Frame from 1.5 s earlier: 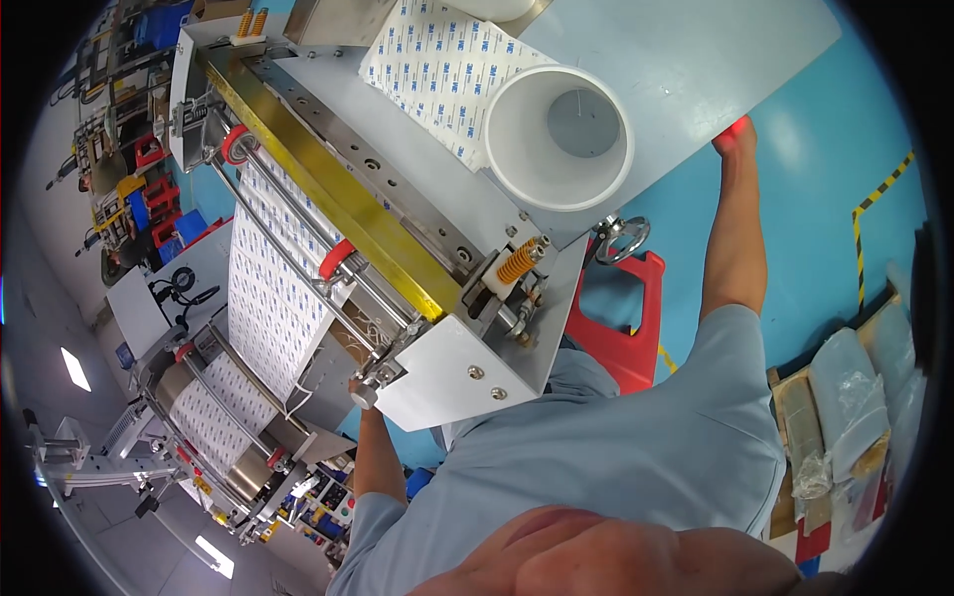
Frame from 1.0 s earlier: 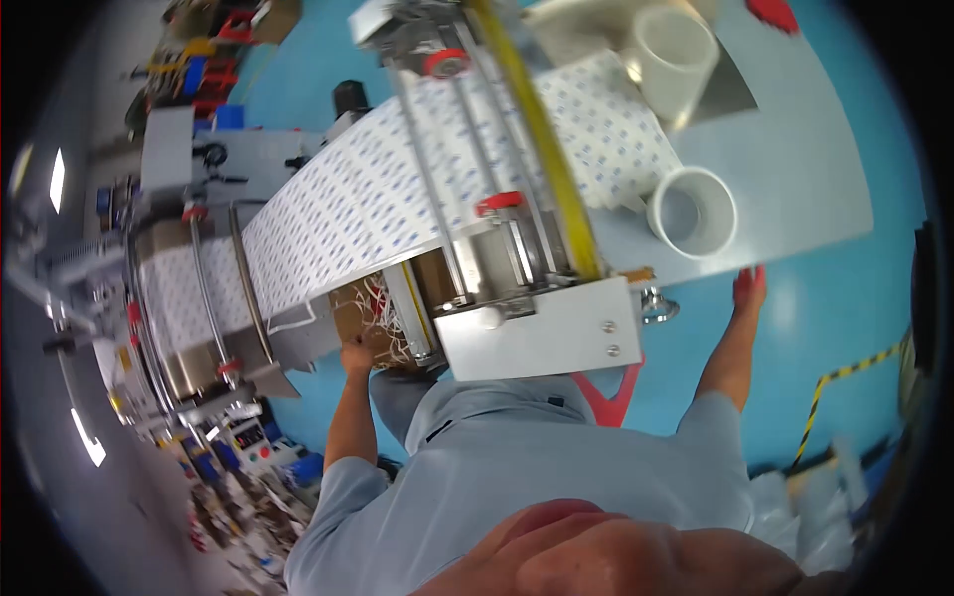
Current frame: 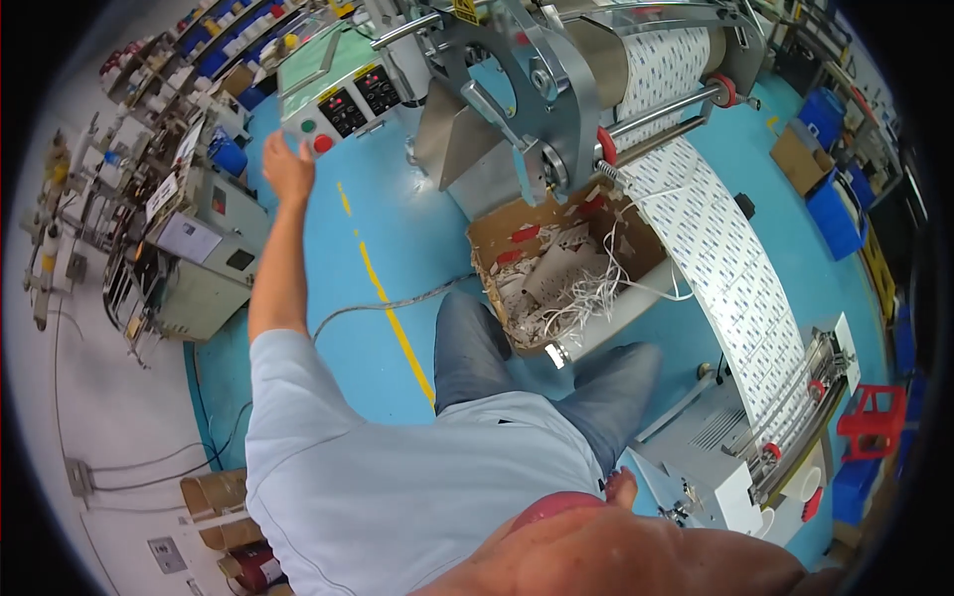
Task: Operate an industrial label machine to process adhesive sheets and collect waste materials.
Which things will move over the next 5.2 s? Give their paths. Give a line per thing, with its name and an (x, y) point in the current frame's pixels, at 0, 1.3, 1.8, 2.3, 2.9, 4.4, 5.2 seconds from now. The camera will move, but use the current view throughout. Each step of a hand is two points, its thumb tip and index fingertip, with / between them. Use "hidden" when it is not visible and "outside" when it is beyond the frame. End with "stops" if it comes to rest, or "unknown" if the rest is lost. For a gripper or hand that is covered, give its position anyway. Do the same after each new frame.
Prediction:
tangle of white waste strips: (584, 295) (584, 295) (609, 292) (605, 288) (594, 291) (759, 427) hidden
left hand: (305, 143)/(284, 133) (605, 228)/(613, 246) (625, 240)/(630, 253) (565, 206)/(565, 218) (539, 225)/(540, 236) (788, 384)/(786, 379) (771, 397)/(773, 394)
right hand: (623, 468)/(621, 467) (635, 366)/(660, 364) (634, 364)/(659, 362) (633, 363)/(657, 361) (633, 366)/(657, 362) (753, 545)/(749, 537) (771, 473)/(763, 459)

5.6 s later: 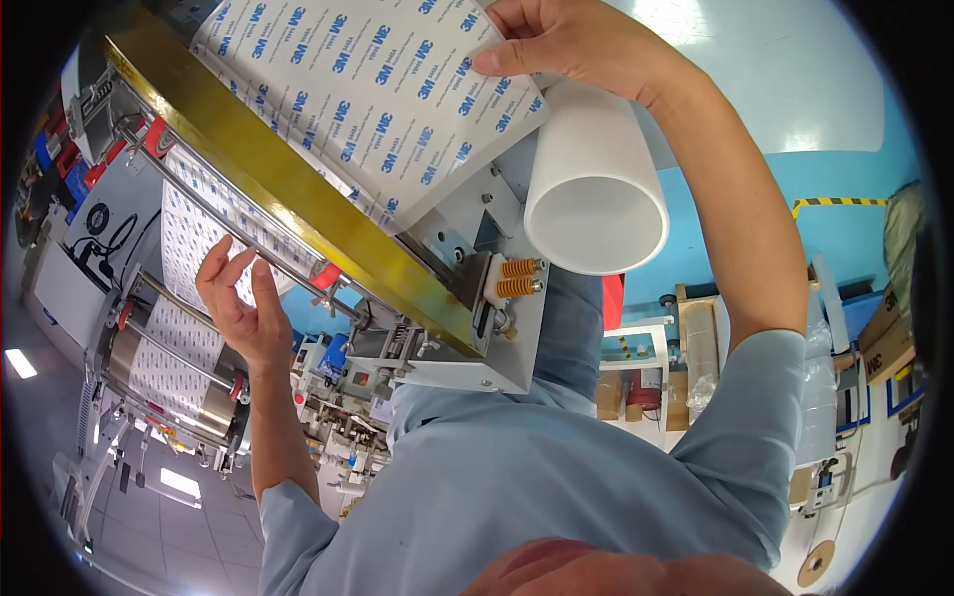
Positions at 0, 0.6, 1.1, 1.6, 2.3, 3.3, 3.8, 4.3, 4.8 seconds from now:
cut 3M adhesive sheet: (380, 89) (380, 97) (384, 104) (387, 86) (428, 61) (510, 31) stops
left hand: (261, 264)/(252, 250) (279, 258)/(278, 240) (287, 252)/(284, 233) (197, 253)/(187, 231) (345, 5)/outside outside (306, 9)/outside outside outside
right hand: (478, 65)/(469, 63) (481, 66)/(480, 67) (481, 64)/(474, 64) (493, 63)/(487, 59) (494, 40)/(467, 29) (696, 87)/(703, 82) (700, 93)/(700, 89) (746, 90)/(725, 74) (753, 95)/(738, 85)

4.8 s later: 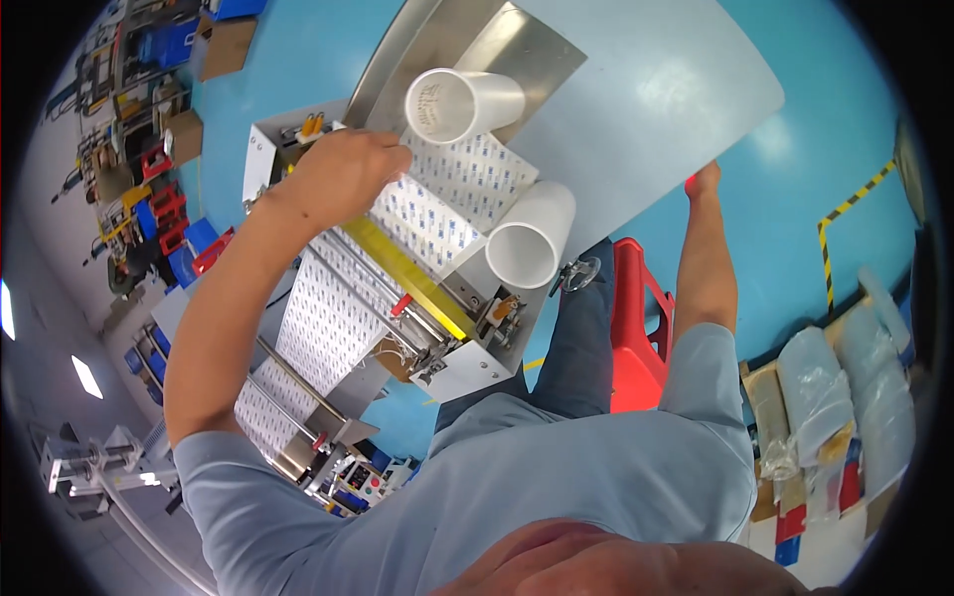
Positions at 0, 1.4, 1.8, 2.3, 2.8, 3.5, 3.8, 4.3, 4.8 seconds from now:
cut 3M adhesive sheet: (422, 221) (422, 220) (419, 219) (421, 218) (422, 217) (435, 210) (399, 223) (347, 306) (257, 465)
left hand: (387, 173)/(385, 172) (387, 165)/(397, 163) (385, 167)/(392, 166) (384, 166)/(396, 165) (382, 165)/(396, 162) (393, 165)/(410, 154) (325, 195)/(326, 186) (339, 381)/(357, 360) (251, 464)/(259, 455)
right hand: (706, 142)/(697, 140) (708, 140)/(698, 136) (708, 140)/(697, 135) (706, 141)/(700, 142) (707, 142)/(701, 142) (515, 202)/(507, 155) (442, 211)/(445, 183) (433, 362)/(429, 294) (347, 504)/(329, 467)

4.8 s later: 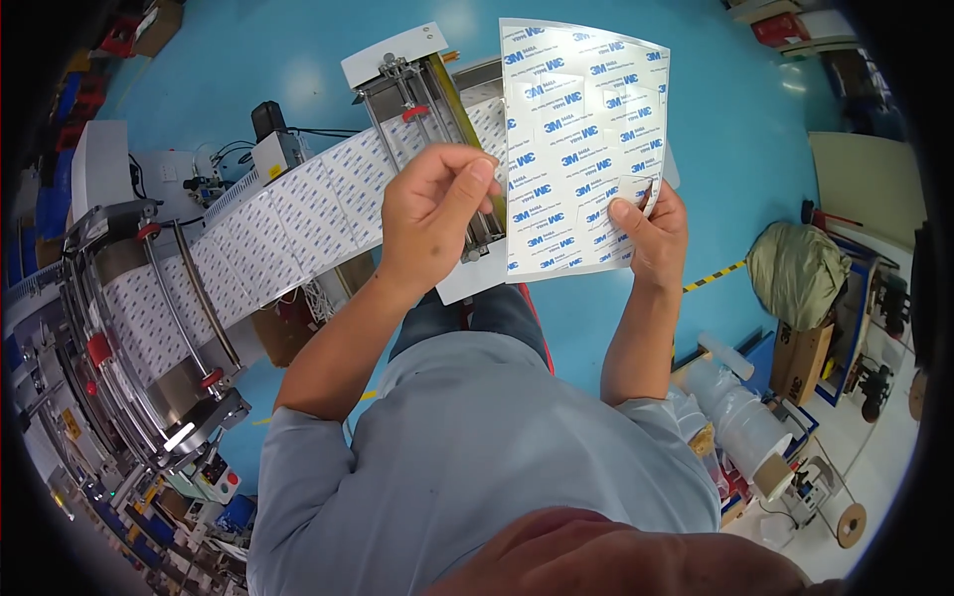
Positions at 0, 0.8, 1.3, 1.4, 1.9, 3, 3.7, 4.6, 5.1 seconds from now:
cut 3M adhesive sheet: (581, 146) (531, 161) (523, 172) (521, 170) (502, 174) (445, 268) (448, 274) (460, 258) (499, 228)
left hand: (483, 170)/(493, 169) (426, 207)/(433, 206) (321, 176)/(361, 190) (361, 203)/(391, 212) (332, 180)/(357, 187) (372, 226)/(384, 226) (352, 240)/(374, 236) (379, 243)/(394, 243) (326, 232)/(351, 252)
right hand: (618, 201)/(614, 173) (576, 232)/(575, 198) (564, 245)/(563, 209) (560, 243)/(560, 207) (538, 256)/(538, 222) (524, 217)/(532, 208) (545, 217)/(550, 199) (518, 275)/(518, 251) (543, 248)/(541, 237)

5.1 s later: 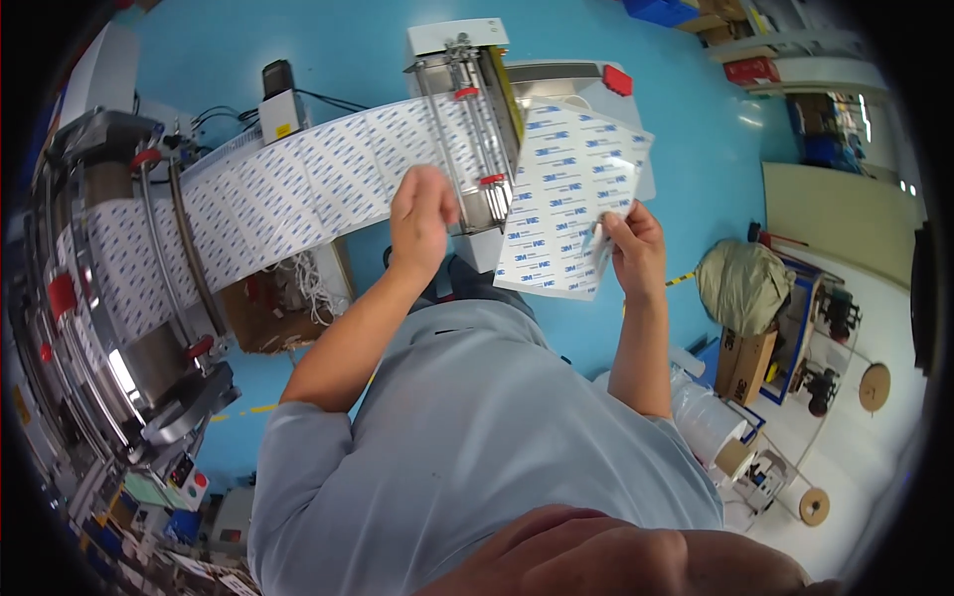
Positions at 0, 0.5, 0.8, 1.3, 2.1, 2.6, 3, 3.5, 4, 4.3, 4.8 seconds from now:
cut 3M adhesive sheet: (574, 197) (608, 154) (557, 133) hidden hidden hidden hidden hidden hidden hidden hidden
tangle of white waste strips: (313, 289) (313, 289) (313, 289) (313, 289) (297, 298) (291, 298) (293, 291) (269, 334) (301, 302) (309, 301) hidden
left hand: (427, 169)/(443, 195) (409, 203)/(414, 206) (388, 236)/(385, 244) (341, 312)/(345, 306) (287, 331)/(291, 323) (285, 317)/(295, 317) (286, 312)/(291, 304) (294, 319)/(298, 319) (290, 317)/(294, 314) (301, 309)/(302, 309) (314, 302)/(317, 304)
right hand: (611, 216)/(608, 208) (634, 156)/(628, 159) (585, 127)/(586, 130) (581, 129)/(581, 122) (413, 330)/(414, 323) (404, 282)/(402, 276) (380, 263)/(378, 259) (265, 324)/(259, 319) (303, 333)/(301, 325) (340, 329)/(340, 322) (398, 317)/(403, 308)

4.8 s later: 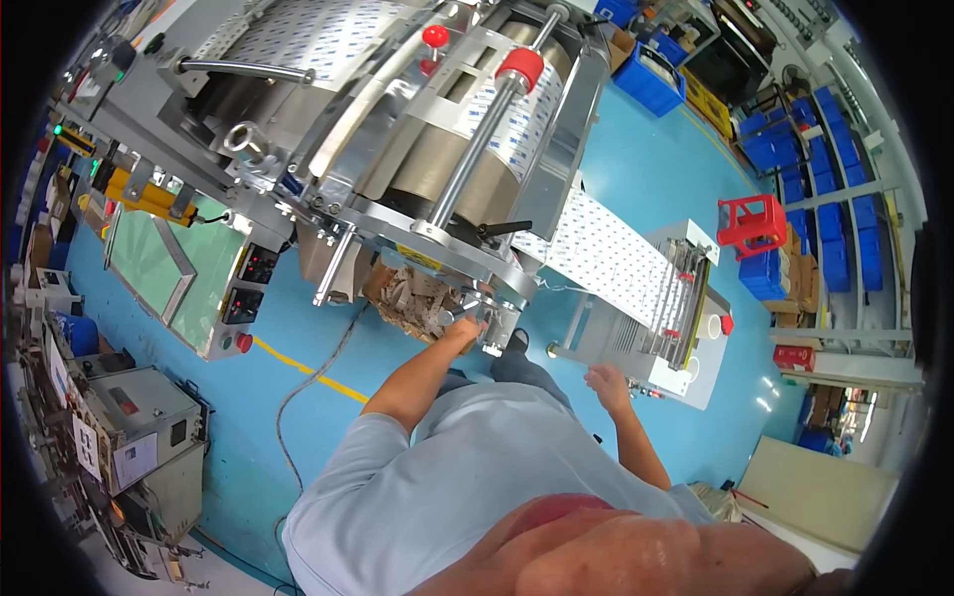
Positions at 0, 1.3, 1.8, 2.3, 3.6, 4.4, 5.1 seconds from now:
left hand: (478, 317)/(473, 321) (453, 321)/(453, 328) (387, 346)/(392, 345) (420, 357)/(417, 352) (247, 358)/(225, 363) (197, 336)/(175, 330) (207, 334)/(180, 327)
right hand: (591, 373)/(590, 371) (588, 395)/(585, 392) (579, 409)/(577, 410) (548, 419)/(543, 420) (549, 357)/(540, 360) (526, 290)/(539, 274) (541, 289)/(549, 264)

